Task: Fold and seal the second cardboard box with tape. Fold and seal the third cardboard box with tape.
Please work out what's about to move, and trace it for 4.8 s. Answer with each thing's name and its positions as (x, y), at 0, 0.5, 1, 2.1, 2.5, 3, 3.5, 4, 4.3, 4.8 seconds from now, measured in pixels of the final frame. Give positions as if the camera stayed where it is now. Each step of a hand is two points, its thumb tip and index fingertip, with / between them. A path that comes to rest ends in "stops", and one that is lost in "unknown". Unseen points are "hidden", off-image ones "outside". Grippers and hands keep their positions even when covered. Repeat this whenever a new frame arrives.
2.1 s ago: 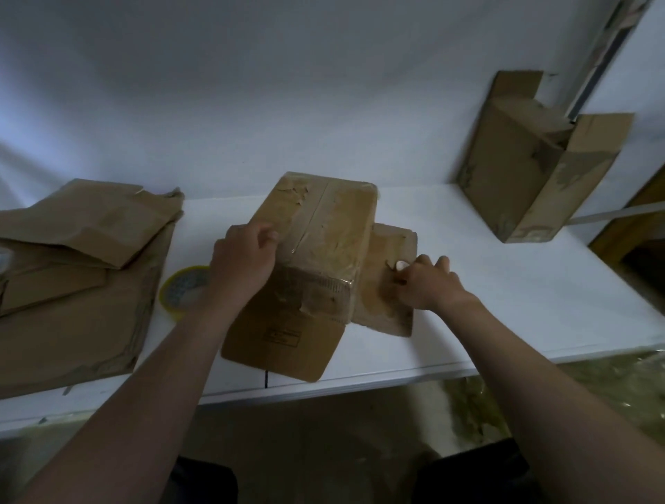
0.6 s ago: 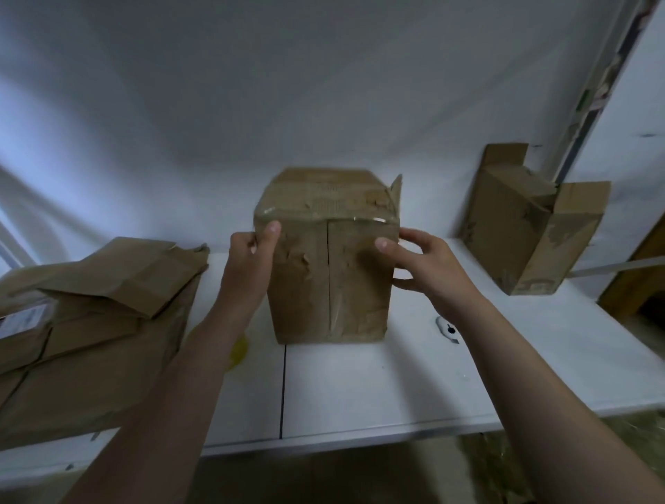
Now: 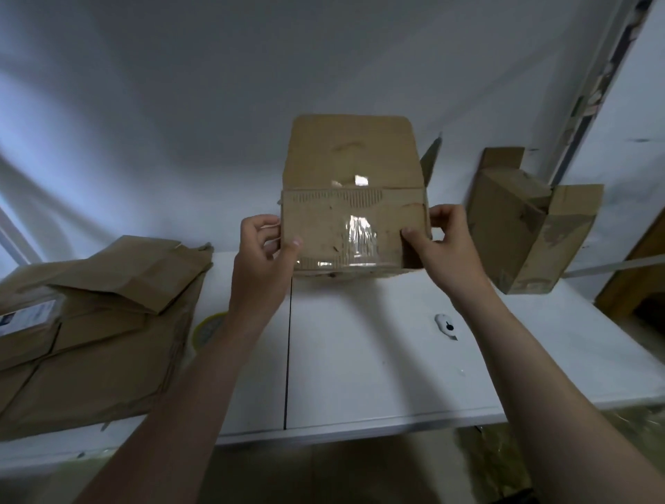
medium taped cardboard box: (355, 213) (352, 270) (392, 263) (453, 258) (463, 256) stops
small cardboard box: (135, 270) (135, 270) (135, 270) (135, 270) (135, 270) (135, 270) (122, 270) (154, 260) (242, 291) (269, 298)
yellow tape roll: (215, 335) (215, 335) (215, 335) (215, 335) (215, 335) (215, 335) (221, 338) (295, 320) (375, 332) (386, 338)
left hand: (294, 241)/(278, 224) (302, 277)/(285, 255) (366, 291)/(372, 247) (427, 288)/(435, 249) (316, 286)/(322, 247) (149, 334)/(170, 293) (122, 289)/(131, 270) (176, 260)/(175, 268) (254, 272)/(261, 268) (289, 258)/(290, 241)
right hand: (409, 226)/(428, 213) (392, 278)/(429, 229) (453, 268)/(479, 209) (485, 292)/(494, 263) (378, 279)/(397, 242) (206, 342)/(216, 292) (198, 360)/(194, 305) (273, 336)/(274, 280) (348, 345)/(355, 287) (299, 310)/(340, 256)

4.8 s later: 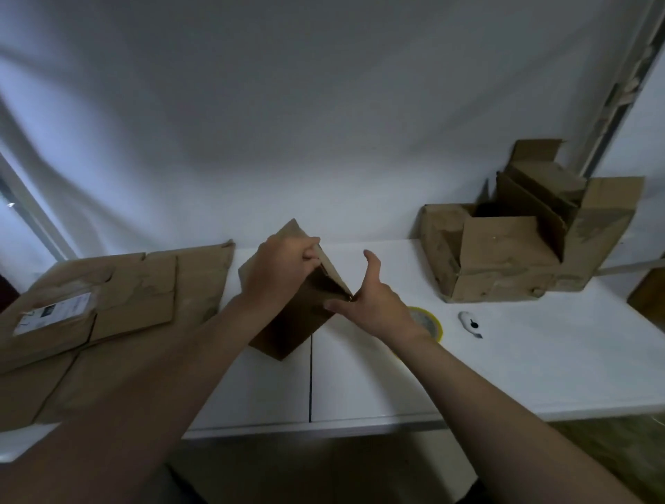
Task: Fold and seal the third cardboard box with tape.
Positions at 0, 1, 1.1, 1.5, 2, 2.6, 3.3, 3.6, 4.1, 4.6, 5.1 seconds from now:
small cardboard box: (294, 293) (305, 291) (304, 288) (297, 281) (286, 285) (289, 270) (292, 310) (291, 312) (313, 340) stops
yellow tape roll: (419, 328) (419, 328) (419, 328) (419, 328) (419, 328) (419, 328) (419, 328) (419, 328) (419, 328) (409, 331) (350, 268)
left hand: (312, 253)/(314, 237) (252, 267)/(275, 241) (248, 261)/(270, 237) (237, 255)/(258, 232) (243, 261)/(254, 231) (272, 259)/(278, 251) (223, 249)/(228, 243) (251, 277)/(249, 254) (294, 309)/(301, 293) (315, 318)/(307, 309) (342, 303)/(322, 276)
right hand: (323, 305)/(363, 252) (340, 255)/(324, 238) (337, 255)/(317, 243) (308, 323)/(315, 236) (284, 292)/(301, 246) (295, 290)/(295, 245) (299, 311)/(284, 263) (299, 317)/(282, 281) (332, 336)/(300, 306) (391, 351)/(416, 349) (351, 257)/(357, 282)

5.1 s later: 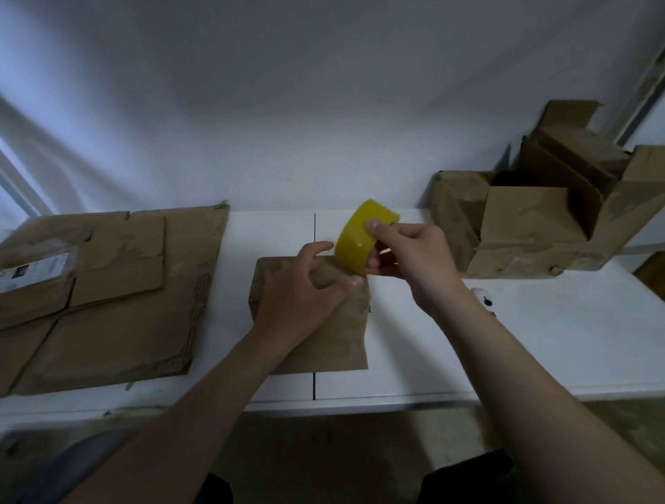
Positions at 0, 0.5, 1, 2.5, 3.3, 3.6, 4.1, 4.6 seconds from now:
yellow tape roll: (366, 237) (324, 244) (306, 253) (262, 259) (231, 263) (236, 262) (236, 263) (245, 257)
left hand: (356, 277)/(333, 245) (329, 273)/(317, 255) (279, 233)/(291, 259) (220, 263)/(226, 270) (253, 296)/(249, 307) (255, 296)/(259, 311) (227, 264)/(249, 279) (282, 279)/(265, 252)
right hand: (369, 224)/(373, 253) (349, 255)/(340, 218) (351, 254)/(328, 221) (327, 253)/(280, 238) (311, 257)/(269, 227) (316, 257)/(273, 226) (318, 260)/(273, 224) (305, 259)/(301, 222)

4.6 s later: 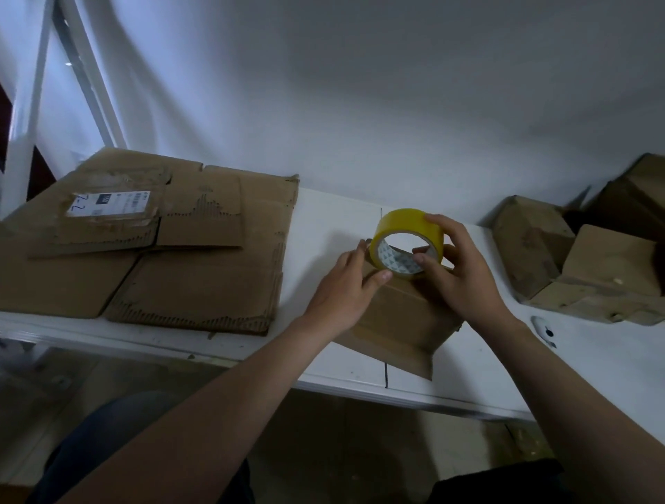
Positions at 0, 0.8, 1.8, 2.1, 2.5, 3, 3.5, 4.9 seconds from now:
small cardboard box: (397, 310) (413, 323) (384, 306) (376, 300) (380, 301) (383, 302) (379, 300) (384, 297)
yellow tape roll: (406, 242) (432, 256) (426, 256) (412, 248) (438, 256) (445, 260) (445, 261) (489, 288)
left hand: (387, 267)/(364, 237) (416, 293)/(393, 240) (380, 295)/(364, 236) (367, 283)/(357, 227) (375, 277)/(359, 235) (416, 296)/(380, 244) (422, 298)/(382, 246) (439, 300)/(420, 252)
right hand: (418, 254)/(425, 218) (449, 268)/(449, 225) (451, 265)/(448, 225) (434, 257)/(432, 218) (456, 263)/(448, 225) (470, 265)/(468, 219) (471, 273)/(464, 231) (514, 299)/(499, 264)

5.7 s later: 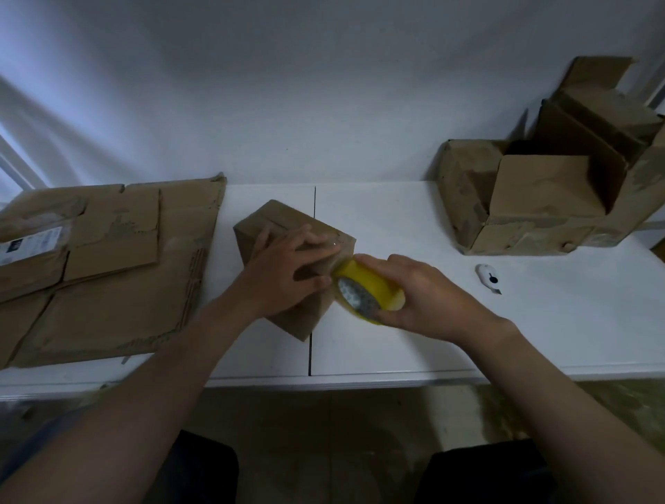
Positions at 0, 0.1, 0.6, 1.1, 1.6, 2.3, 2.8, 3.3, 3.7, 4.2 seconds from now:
small cardboard box: (293, 262) (294, 252) (288, 238) (320, 292) (314, 300) (315, 296) (315, 288) (319, 284) stops
yellow tape roll: (368, 290) (354, 292) (330, 300) (330, 300) (320, 381) (327, 409) (327, 404) (327, 400) (325, 401) (322, 402)
small white box cutter: (488, 277) (488, 277) (488, 277) (488, 277) (488, 277) (488, 277) (488, 277) (478, 280) (470, 282) (431, 318)
left hand: (329, 276)/(338, 244) (316, 268)/(321, 242) (297, 263)/(288, 228) (290, 323)/(299, 293) (321, 365)/(300, 367) (320, 377)/(317, 370) (322, 366)/(319, 363) (332, 369)/(335, 365) (338, 366)/(339, 365) (331, 365)/(325, 355)
right hand: (366, 313)/(357, 251) (354, 318)/(349, 252) (319, 250)/(306, 239) (317, 313)/(308, 299) (305, 336)/(300, 308) (309, 344)/(305, 296) (314, 338)/(307, 284) (434, 275)/(437, 262) (481, 293)/(477, 292) (442, 320)/(444, 304)

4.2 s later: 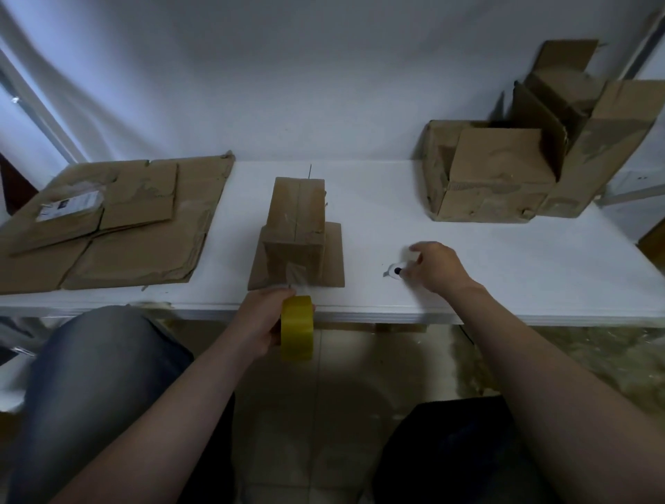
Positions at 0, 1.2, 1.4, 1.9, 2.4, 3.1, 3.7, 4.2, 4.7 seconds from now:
small cardboard box: (297, 234) (291, 235) (291, 235) (289, 235) (302, 220) (304, 204) (297, 195) (276, 189) (276, 189)
yellow tape roll: (296, 328) (299, 340) (299, 342) (218, 269) (266, 234) (274, 229) (262, 223) (262, 223) (293, 215)
small white box cutter: (396, 270) (285, 278) (303, 279) (305, 273) (367, 245) hidden hidden (355, 239) (355, 239)
left hand: (297, 289)/(296, 285) (293, 291)/(297, 295) (291, 297)/(294, 299) (229, 223)/(221, 226) (288, 212)/(267, 201) (290, 199)/(273, 193) (252, 174)/(261, 187) (237, 184)/(241, 189) (241, 194)/(244, 198)
right hand: (402, 269)/(407, 258) (287, 279)/(290, 279) (317, 279)/(313, 278) (306, 275)/(311, 272) (374, 236)/(380, 242) (295, 231)/(305, 200) (295, 227)/(303, 189) (243, 215)/(266, 178) (273, 231)/(268, 203)

